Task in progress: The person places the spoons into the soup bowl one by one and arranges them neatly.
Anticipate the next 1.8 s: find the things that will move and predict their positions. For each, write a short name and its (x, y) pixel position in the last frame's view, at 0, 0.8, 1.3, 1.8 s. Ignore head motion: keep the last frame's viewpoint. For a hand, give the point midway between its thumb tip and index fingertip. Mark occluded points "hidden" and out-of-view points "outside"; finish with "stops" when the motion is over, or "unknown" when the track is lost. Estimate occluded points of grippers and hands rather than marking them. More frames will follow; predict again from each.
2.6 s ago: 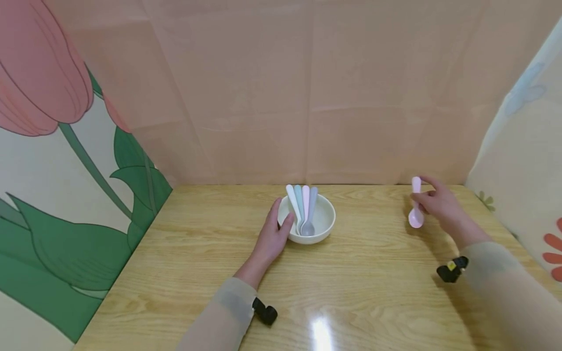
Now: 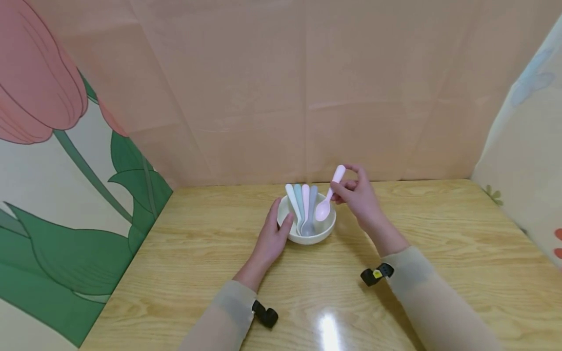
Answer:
pink plastic spoon: (330, 194) (319, 205) stops
right hand: (348, 174) (338, 183) (335, 187) (332, 187)

